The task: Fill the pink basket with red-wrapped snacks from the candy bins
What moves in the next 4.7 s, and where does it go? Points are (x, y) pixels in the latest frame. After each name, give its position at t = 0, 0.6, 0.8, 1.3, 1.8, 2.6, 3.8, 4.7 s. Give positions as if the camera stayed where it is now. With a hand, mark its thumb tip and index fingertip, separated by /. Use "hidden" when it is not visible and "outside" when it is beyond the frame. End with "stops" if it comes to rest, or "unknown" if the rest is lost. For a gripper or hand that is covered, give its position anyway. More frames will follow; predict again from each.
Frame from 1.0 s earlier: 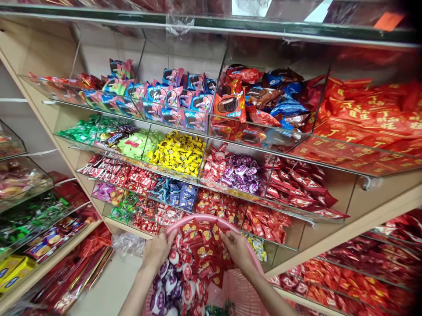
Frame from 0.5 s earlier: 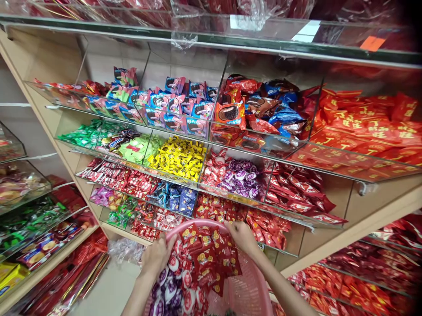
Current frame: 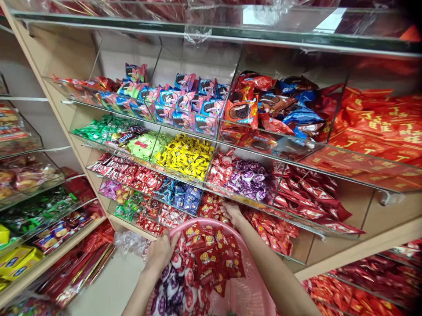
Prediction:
pink plastic basket: (211, 276) (208, 286) (209, 287) (208, 286) (209, 285) (208, 285) (206, 286) (206, 289)
right hand: (220, 201)/(223, 204) (226, 247)/(228, 257) (215, 250)/(222, 257) (217, 228)/(226, 239) (220, 209)/(223, 213) (238, 230)/(239, 235) (220, 222)/(222, 223) (219, 217)/(223, 214)

